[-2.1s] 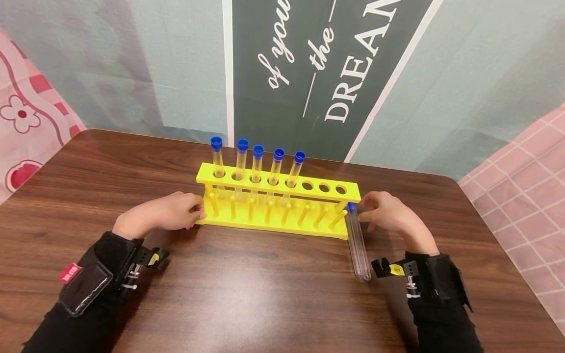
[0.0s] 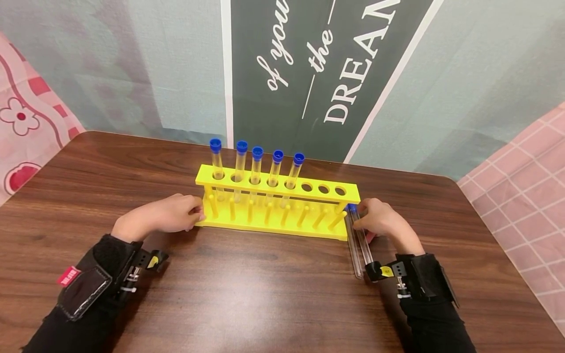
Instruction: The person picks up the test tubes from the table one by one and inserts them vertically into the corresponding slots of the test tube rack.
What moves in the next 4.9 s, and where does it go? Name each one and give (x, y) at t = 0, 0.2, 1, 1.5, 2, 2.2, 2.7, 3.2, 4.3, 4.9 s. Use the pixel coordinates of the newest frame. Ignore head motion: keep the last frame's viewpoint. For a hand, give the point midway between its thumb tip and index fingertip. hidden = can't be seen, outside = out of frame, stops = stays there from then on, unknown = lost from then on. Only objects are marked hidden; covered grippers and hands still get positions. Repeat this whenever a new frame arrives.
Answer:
clear test tube with blue cap: (361, 242) (361, 241) (366, 240) (367, 240) (372, 235) (375, 233) (371, 226) (356, 221) (329, 215) (324, 215)
right hand: (364, 221) (364, 221) (366, 219) (366, 217) (372, 213) (376, 209) (376, 202) (367, 204) (342, 210) (335, 209)

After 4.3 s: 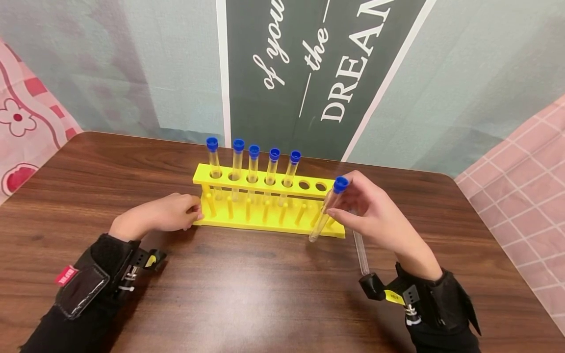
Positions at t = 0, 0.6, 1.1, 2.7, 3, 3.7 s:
clear test tube with blue cap: (326, 212) (321, 212) (320, 206) (318, 180) (320, 170) (323, 153)
right hand: (338, 207) (332, 206) (331, 199) (328, 171) (332, 159) (336, 141)

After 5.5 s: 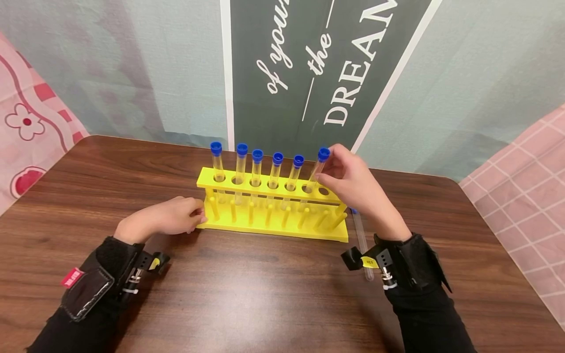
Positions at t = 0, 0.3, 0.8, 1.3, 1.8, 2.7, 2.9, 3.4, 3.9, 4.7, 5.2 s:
right hand: (325, 171) (322, 174) (323, 178) (322, 179) (321, 181) (329, 184) (333, 187) (346, 192) (365, 190) (372, 206) (368, 211)

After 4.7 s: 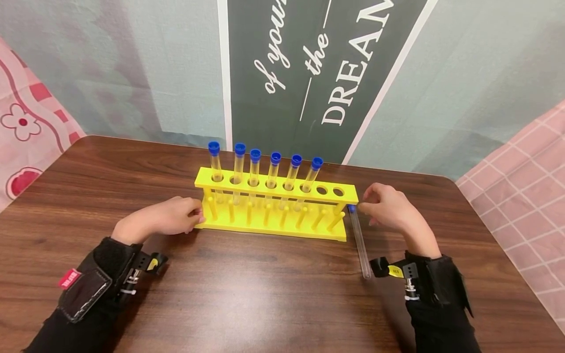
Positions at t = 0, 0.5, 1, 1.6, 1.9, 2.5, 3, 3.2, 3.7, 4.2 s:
clear test tube with blue cap: (360, 243) (360, 243) (360, 243) (359, 242) (359, 242) (360, 241) (363, 239) (364, 238) (367, 234) (369, 230)
right hand: (370, 205) (365, 210) (363, 217) (361, 219) (361, 219) (362, 218) (365, 217) (366, 215) (370, 211) (373, 209)

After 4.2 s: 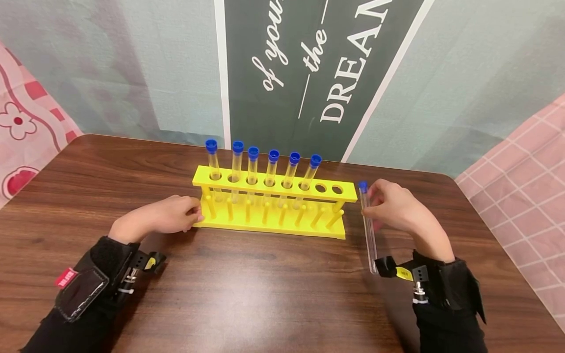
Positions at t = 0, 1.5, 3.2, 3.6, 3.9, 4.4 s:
clear test tube with blue cap: (368, 228) (339, 217) (328, 215) (331, 213) (334, 208) (336, 203)
right hand: (372, 207) (349, 207) (339, 210) (340, 207) (344, 200) (347, 194)

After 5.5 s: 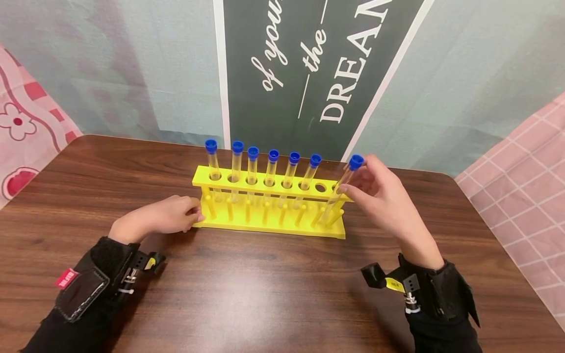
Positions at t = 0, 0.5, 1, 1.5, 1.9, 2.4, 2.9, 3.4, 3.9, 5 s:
clear test tube with blue cap: (339, 191) (343, 176) (343, 161) (340, 159) (335, 165) (329, 176) (324, 183) (323, 186) stops
right hand: (350, 180) (357, 165) (355, 148) (353, 144) (347, 148) (341, 159) (336, 171) (335, 177) (335, 180) (334, 184)

